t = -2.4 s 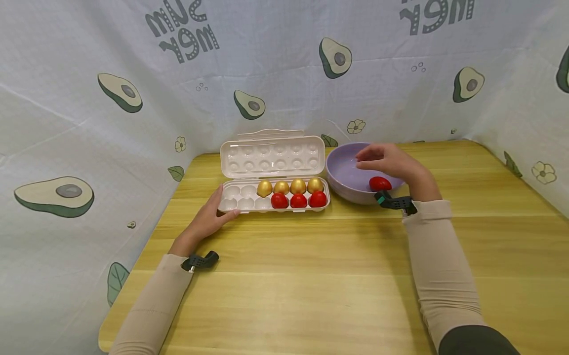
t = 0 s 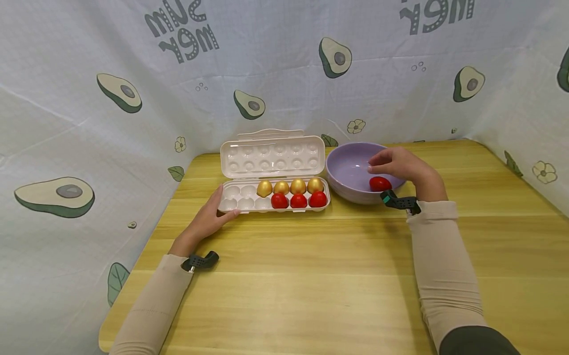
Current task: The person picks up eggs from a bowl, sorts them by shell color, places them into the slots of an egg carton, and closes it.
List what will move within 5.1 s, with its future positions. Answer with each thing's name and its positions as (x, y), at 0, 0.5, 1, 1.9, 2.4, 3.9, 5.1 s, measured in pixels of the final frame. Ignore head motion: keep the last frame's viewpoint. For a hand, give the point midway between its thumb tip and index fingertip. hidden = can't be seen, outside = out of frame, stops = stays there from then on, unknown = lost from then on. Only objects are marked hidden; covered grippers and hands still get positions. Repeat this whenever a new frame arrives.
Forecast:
red egg: (380, 184) (380, 184) (380, 184) (374, 183) (374, 182) (354, 165) (301, 168)
right hand: (380, 168) (387, 174) (386, 179) (380, 187) (380, 186) (362, 162) (309, 166)

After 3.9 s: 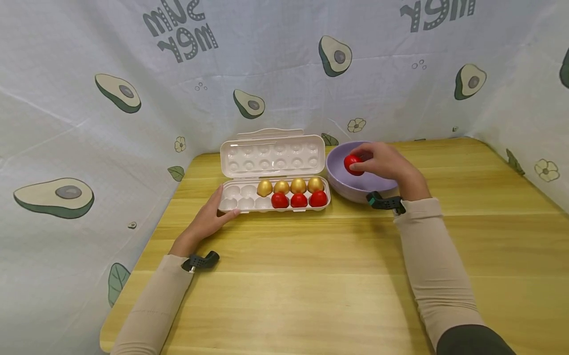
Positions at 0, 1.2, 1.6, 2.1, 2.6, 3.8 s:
red egg: (354, 165) (301, 168) (289, 173) (274, 180) (267, 184) (265, 195)
right hand: (362, 162) (309, 166) (296, 171) (282, 179) (274, 182) (272, 194)

